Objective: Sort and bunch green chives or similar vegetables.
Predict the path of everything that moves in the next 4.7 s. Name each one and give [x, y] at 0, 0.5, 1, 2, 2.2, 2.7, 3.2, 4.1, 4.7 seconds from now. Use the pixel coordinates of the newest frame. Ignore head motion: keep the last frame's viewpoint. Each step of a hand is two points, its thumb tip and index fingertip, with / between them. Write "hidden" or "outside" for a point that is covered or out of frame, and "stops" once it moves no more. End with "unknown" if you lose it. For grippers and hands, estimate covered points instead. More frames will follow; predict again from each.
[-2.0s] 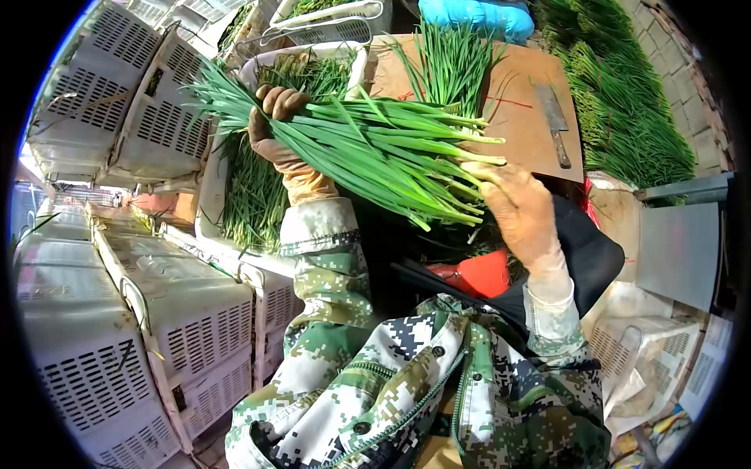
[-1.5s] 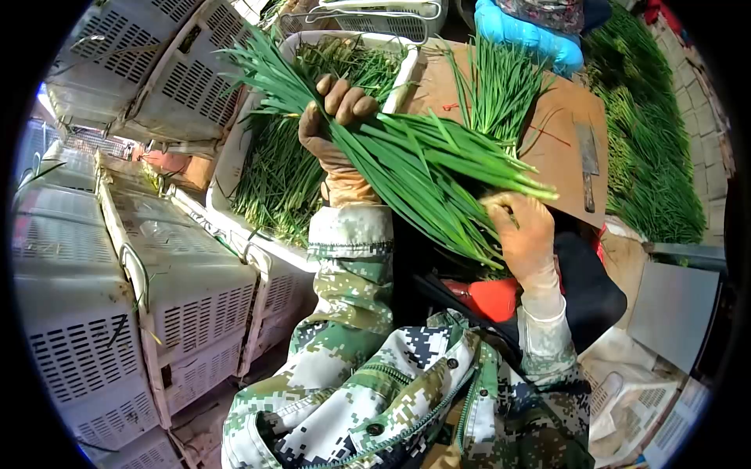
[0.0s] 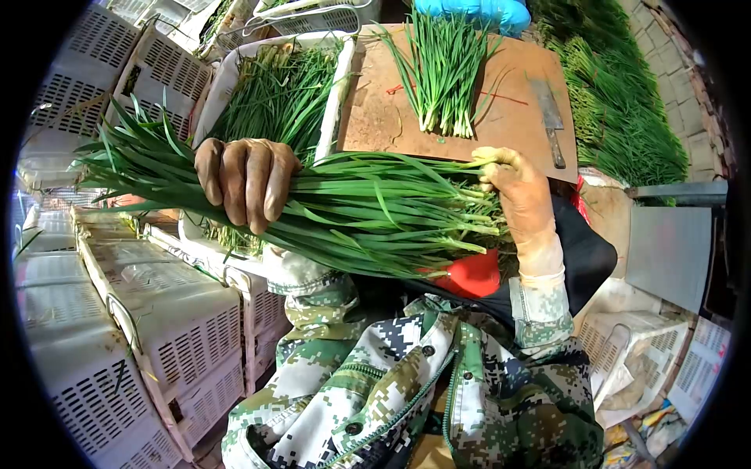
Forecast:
bunch of green chives: [305, 205] [233, 123] [433, 42] [522, 158] [524, 164] [536, 133] [523, 125] [520, 58] [449, 62]
left hand: [203, 189]/[212, 196] [201, 91]/[217, 53] [461, 46]/[459, 34] [470, 177]/[465, 157] [489, 189]/[502, 168] [506, 241]/[507, 190] [495, 225]/[486, 176] [525, 149]/[491, 87] [452, 86]/[434, 81]
right hand: [491, 161]/[484, 152] [508, 200]/[522, 155] [401, 200]/[466, 71] [547, 132]/[528, 100] [540, 131]/[522, 105] [516, 146]/[506, 130] [565, 185]/[510, 142] [513, 67]/[515, 55] [463, 71]/[490, 79]

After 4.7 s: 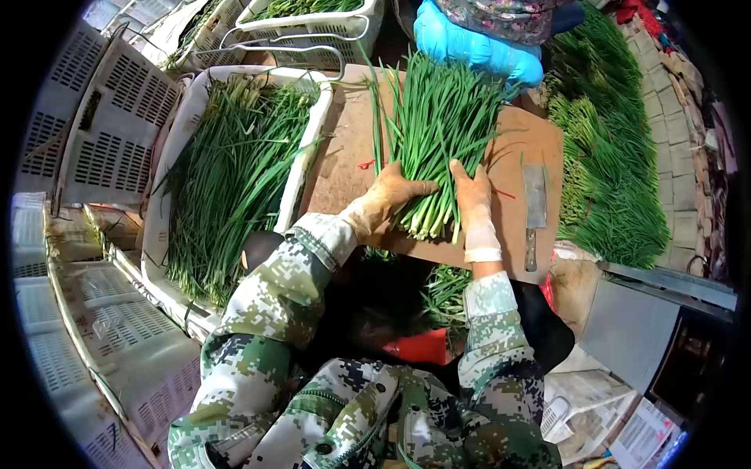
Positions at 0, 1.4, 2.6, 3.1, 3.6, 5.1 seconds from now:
left hand: [436, 182]/[417, 164] [401, 156]/[400, 172] [397, 156]/[400, 173] [397, 156]/[401, 173] [396, 158]/[399, 175] [408, 155]/[403, 169]
right hand: [453, 159]/[481, 163] [464, 114]/[459, 112] [440, 269]/[436, 259] [448, 78]/[461, 81] [471, 68]/[467, 71] [446, 91]/[453, 101]

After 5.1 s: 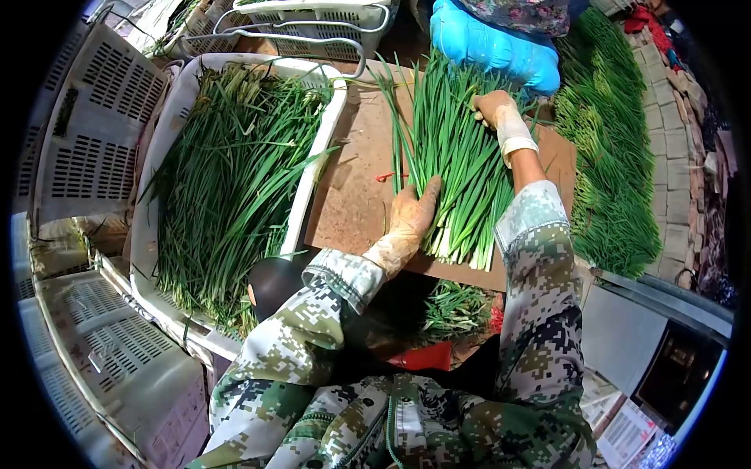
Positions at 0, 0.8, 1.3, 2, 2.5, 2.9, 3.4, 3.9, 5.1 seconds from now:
bunch of green chives: [455, 164] [455, 164] [455, 164] [455, 164] [455, 164] [455, 164] [455, 164] [475, 172] [462, 157]
single long chive leaf: hidden hidden [495, 80] [549, 128] [543, 265] [477, 332] hidden hidden hidden
left hand: [437, 176]/[425, 185] [444, 183]/[430, 184] [424, 177]/[419, 190] [434, 190]/[426, 187] [435, 204]/[409, 193] [424, 194]/[411, 186] [421, 192]/[403, 181] [442, 180]/[415, 190] [445, 189]/[427, 179]
right hand: [471, 99]/[478, 112] [494, 86]/[485, 89] [501, 82]/[494, 80] [645, 102]/[625, 78] [669, 216]/[656, 183] [519, 302]/[506, 287] [502, 178]/[510, 185] [440, 235]/[448, 246] [477, 213]/[488, 195]

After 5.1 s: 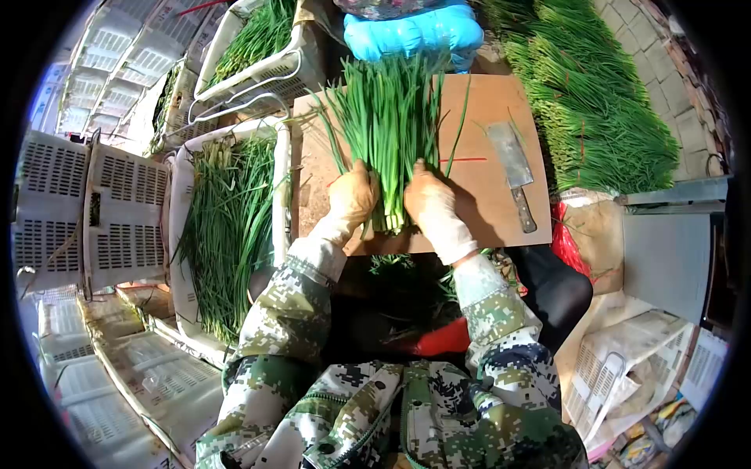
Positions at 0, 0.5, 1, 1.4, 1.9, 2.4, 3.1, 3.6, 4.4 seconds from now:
left hand: [374, 170]/[359, 169] [342, 171]/[332, 176] [349, 173]/[338, 180] [363, 162]/[331, 156] [385, 160]/[354, 138] [389, 163]/[353, 139] stops
right hand: [416, 179]/[425, 159] [433, 178]/[450, 178] [434, 172]/[443, 170] [388, 84]/[386, 85] [384, 90]/[393, 89] [392, 70]/[387, 74] [403, 48]/[398, 51] [376, 90]/[376, 94] [360, 54]/[364, 51]

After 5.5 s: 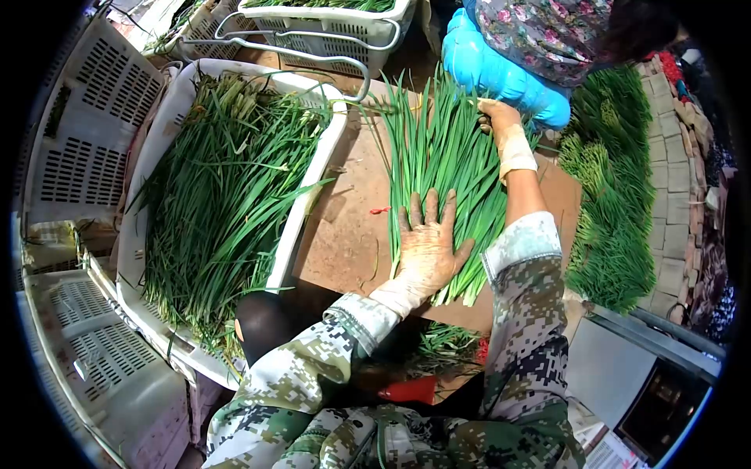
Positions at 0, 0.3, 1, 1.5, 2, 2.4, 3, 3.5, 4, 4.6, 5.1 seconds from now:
right hand: [480, 99]/[476, 97] [486, 100]/[480, 99] [484, 111]/[497, 109] [477, 104]/[474, 100] [460, 108]/[466, 102] [468, 103]/[466, 103] [474, 97]/[468, 99] [472, 104]/[465, 104] [477, 105]/[469, 107] [472, 108]/[473, 110] [473, 115]/[464, 110]

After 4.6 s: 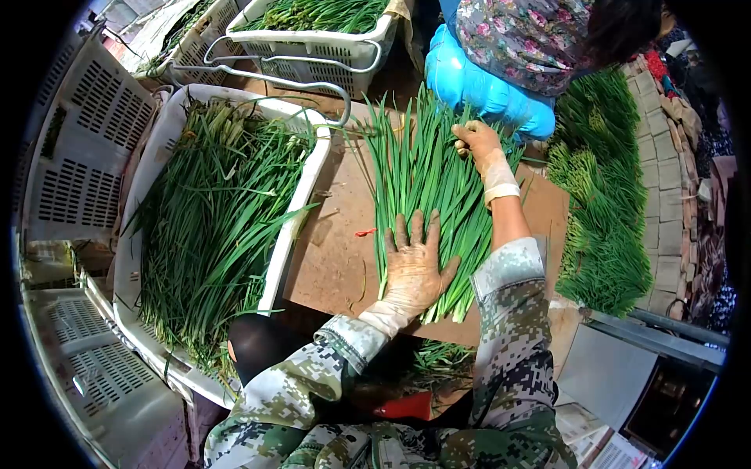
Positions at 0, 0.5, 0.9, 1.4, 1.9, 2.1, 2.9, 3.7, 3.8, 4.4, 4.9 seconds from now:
right hand: [455, 123]/[457, 125] [456, 130]/[448, 125] [457, 126]/[449, 128] [456, 127]/[451, 126] [460, 124]/[454, 129] [459, 124]/[452, 129] [452, 129]/[447, 128] [447, 131]/[449, 139] [452, 124]/[448, 131] [446, 398]/[441, 379] [487, 312]/[479, 315]

